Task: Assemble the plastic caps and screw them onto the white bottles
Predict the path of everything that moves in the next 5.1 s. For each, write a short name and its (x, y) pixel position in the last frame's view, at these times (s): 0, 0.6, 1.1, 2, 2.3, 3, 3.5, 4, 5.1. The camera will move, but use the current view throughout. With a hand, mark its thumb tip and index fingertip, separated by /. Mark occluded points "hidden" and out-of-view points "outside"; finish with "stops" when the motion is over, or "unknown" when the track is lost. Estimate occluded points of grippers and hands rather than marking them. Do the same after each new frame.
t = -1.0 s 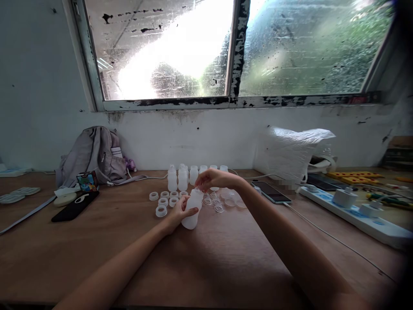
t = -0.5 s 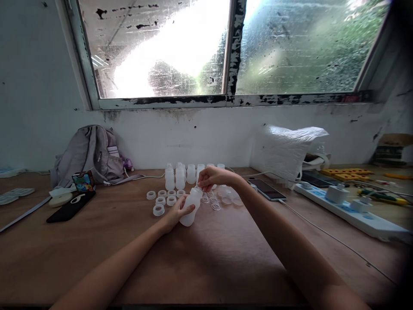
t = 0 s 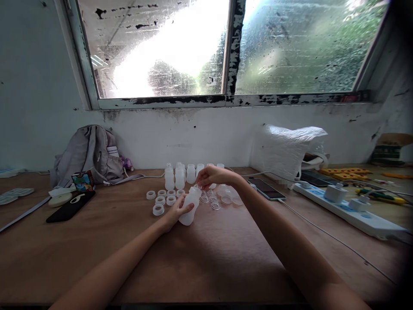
white plastic bottle: (189, 209) (189, 209) (189, 209) (181, 204) (184, 195) (193, 207) (195, 207) (198, 210) (199, 215)
white screw ring with clear nipple: (195, 190) (196, 191) (196, 191) (185, 185) (185, 181) (198, 197) (202, 198) (208, 205) (211, 212)
clear plastic dome cap: (237, 200) (237, 200) (237, 200) (237, 200) (237, 200) (237, 200) (224, 189) (218, 198) (215, 212)
left hand: (194, 204)/(194, 198) (194, 203)/(195, 198) (194, 204)/(195, 199) (189, 199)/(192, 202) (194, 201)/(191, 199) (201, 218)/(197, 206) (203, 219)/(196, 203) (206, 220)/(199, 203) (203, 227)/(202, 206)
right hand: (197, 186)/(198, 185) (197, 185)/(201, 186) (197, 184)/(204, 188) (178, 179)/(175, 185) (178, 182)/(178, 183) (252, 201)/(256, 197) (232, 182)/(227, 184) (224, 189)/(222, 193) (215, 207)/(210, 210)

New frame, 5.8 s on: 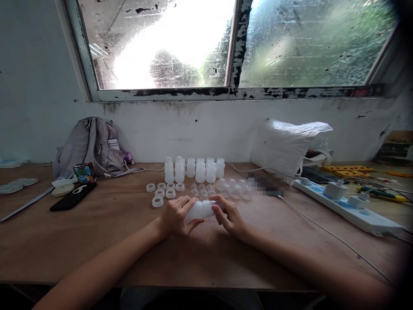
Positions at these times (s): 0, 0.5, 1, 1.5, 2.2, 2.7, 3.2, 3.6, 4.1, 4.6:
white plastic bottle: (196, 211) (189, 191) (189, 171) stops
white screw ring with clear nipple: (208, 208) (198, 179) (189, 161) hidden hidden hidden hidden hidden hidden hidden
clear plastic dome cap: (212, 208) (200, 176) (189, 157) stops
white screw ring: (170, 193) hidden hidden hidden hidden hidden (177, 190) (180, 192) (184, 199) (186, 203)
left hand: (202, 222)/(199, 200) (193, 197)/(189, 180) (173, 193)/(172, 188) (173, 194)/(170, 190) (179, 200)/(178, 198) (179, 200)/(178, 193) (180, 192)/(180, 186) (182, 196)/(183, 190) (186, 206)/(189, 195) (185, 198)/(186, 200)
right hand: (212, 208)/(208, 204) (197, 174)/(197, 170) (187, 157)/(190, 152) (186, 161)/(189, 156) (186, 163)/(189, 156) (191, 194)/(191, 191) (186, 205)/(180, 197) (191, 202)/(185, 205) (196, 197)/(190, 196) (193, 199)/(187, 195)

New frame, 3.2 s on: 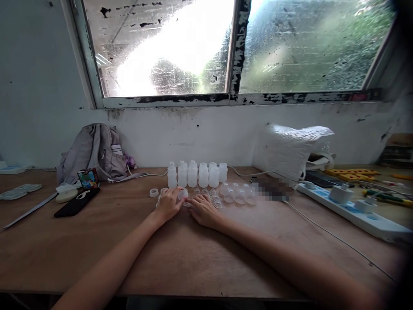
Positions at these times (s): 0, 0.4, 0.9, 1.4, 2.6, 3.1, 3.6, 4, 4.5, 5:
white screw ring: (183, 195) (186, 197) (190, 204) (191, 208) (191, 201) (191, 203) (191, 202) (191, 203) (192, 204) (192, 206)
left hand: (185, 198)/(185, 191) (188, 201)/(188, 195) (192, 211)/(194, 200) (190, 203)/(192, 205) (187, 206)/(191, 197) (190, 206)/(193, 198) (190, 203)/(192, 196) (189, 199)/(190, 197) (191, 201)/(191, 200) (191, 201)/(191, 204)
right hand: (192, 210)/(185, 203) (197, 207)/(190, 210) (201, 202)/(195, 201) (199, 204)/(192, 200) (196, 204)/(192, 198) (197, 206)/(194, 201) (196, 204)/(191, 199) (194, 199)/(190, 201) (194, 199)/(190, 200) (193, 201)/(192, 204)

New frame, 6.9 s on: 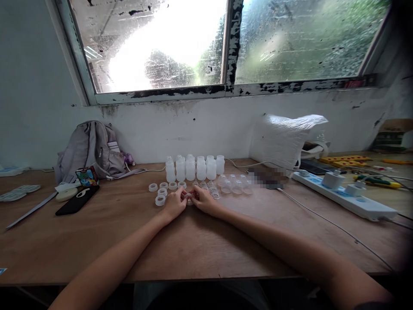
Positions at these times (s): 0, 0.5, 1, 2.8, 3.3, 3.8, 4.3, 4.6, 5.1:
white screw ring: (189, 199) (189, 197) (187, 192) (185, 195) (184, 196) (181, 193) (175, 192) (174, 192) (174, 184)
clear silicone nipple: (189, 197) (189, 196) (188, 191) (185, 194) (185, 195) (183, 192) (176, 191) (176, 191) (176, 184)
left hand: (188, 197)/(188, 196) (187, 198)/(188, 194) (186, 192)/(186, 189) (185, 187)/(187, 191) (184, 185)/(187, 200) (181, 184)/(185, 185) (171, 180)/(177, 189) (171, 180)/(175, 187) (174, 179)/(174, 183)
right hand: (192, 197)/(190, 195) (194, 197)/(188, 193) (194, 191)/(188, 186) (187, 198)/(189, 201) (188, 201)/(186, 206) (187, 150)/(185, 149) (180, 157)/(182, 151) (181, 159)/(183, 153) (182, 157)/(183, 155)

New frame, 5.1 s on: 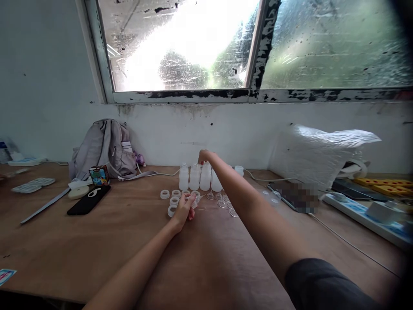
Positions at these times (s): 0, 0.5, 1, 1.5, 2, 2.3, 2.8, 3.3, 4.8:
white screw ring: (194, 200) (201, 196) (194, 192) (191, 191) (219, 186) (220, 191) (223, 196) (226, 199) (231, 202)
clear silicone nipple: (196, 199) (204, 195) (195, 191) (193, 189) (219, 182) (221, 187) (224, 192) (226, 195) (232, 196)
white plastic bottle: hidden (197, 162) (203, 135) (217, 192) (220, 209) (224, 210) (224, 216) (226, 219) (225, 219)
left hand: (195, 194)/(194, 197) (205, 190)/(205, 195) (192, 181)/(196, 193) (190, 183)/(194, 189) (221, 191)/(219, 184) (220, 194)/(219, 188) (223, 198)/(221, 190) (228, 201)/(224, 192) (240, 215)/(230, 200)
right hand: (199, 165)/(201, 163) (202, 160)/(201, 160) (209, 127)/(209, 129) (216, 180)/(216, 184) (221, 191)/(218, 198) (226, 192)/(224, 201) (228, 200)/(225, 198) (236, 204)/(225, 196) (231, 197)/(229, 196)

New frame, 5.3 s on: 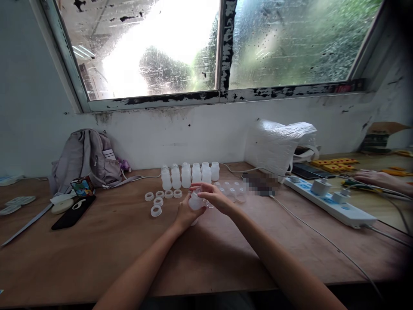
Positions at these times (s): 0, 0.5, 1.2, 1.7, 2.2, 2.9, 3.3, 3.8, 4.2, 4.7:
white screw ring: (196, 197) (197, 196) (198, 196) (198, 196) (195, 195) (201, 202) (201, 202) (193, 192) (195, 192) (205, 195)
clear silicone nipple: (197, 192) (197, 191) (199, 191) (198, 190) (195, 189) (203, 196) (203, 196) (192, 188) (195, 188) (208, 191)
white plastic bottle: (194, 210) (194, 210) (196, 208) (196, 208) (194, 214) (196, 222) (198, 219) (192, 206) (195, 205) (198, 207)
clear plastic dome cap: (220, 193) (220, 193) (220, 193) (220, 193) (220, 193) (220, 193) (220, 193) (220, 192) (216, 187) (216, 182)
left hand: (205, 208)/(198, 195) (204, 207)/(197, 198) (206, 209)/(199, 197) (205, 208)/(199, 197) (207, 207)/(202, 202) (207, 214)/(208, 214) (210, 213)/(206, 206) (201, 205)/(194, 196) (203, 209)/(195, 197) (203, 205)/(202, 199)
right hand: (197, 194)/(192, 186) (200, 189)/(196, 186) (200, 191)/(195, 189) (200, 193)/(195, 186) (199, 194)/(193, 186) (194, 201)/(189, 199) (194, 201)/(193, 199) (219, 188)/(218, 186) (215, 186)/(215, 181) (216, 174)/(215, 173)

